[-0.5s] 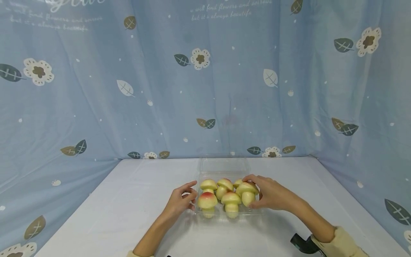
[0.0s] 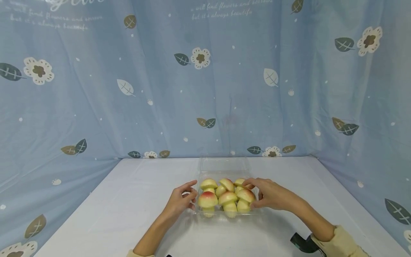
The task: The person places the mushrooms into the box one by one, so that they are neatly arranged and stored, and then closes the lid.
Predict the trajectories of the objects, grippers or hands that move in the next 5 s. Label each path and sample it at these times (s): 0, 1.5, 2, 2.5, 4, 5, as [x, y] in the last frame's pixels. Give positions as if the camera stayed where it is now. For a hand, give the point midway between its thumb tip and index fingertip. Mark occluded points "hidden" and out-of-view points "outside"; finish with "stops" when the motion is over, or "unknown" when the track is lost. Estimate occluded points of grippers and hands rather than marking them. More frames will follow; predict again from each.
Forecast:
yellow-green toy mushroom with red cap: [245, 200] [242, 191] stops
clear plastic clamshell box: [227, 194] [227, 194] [227, 194] [227, 194] [226, 192] [224, 184]
right hand: [245, 199] [253, 174] [253, 172] [250, 166] [250, 160] [250, 155]

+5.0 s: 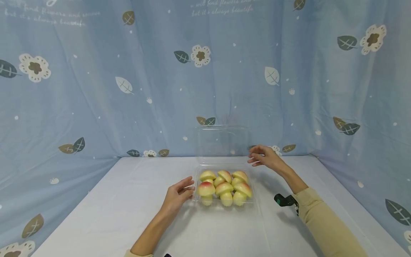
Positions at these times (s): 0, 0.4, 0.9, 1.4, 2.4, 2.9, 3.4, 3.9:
right hand: [250, 154] [252, 159] [254, 164] [256, 175] [257, 186] stops

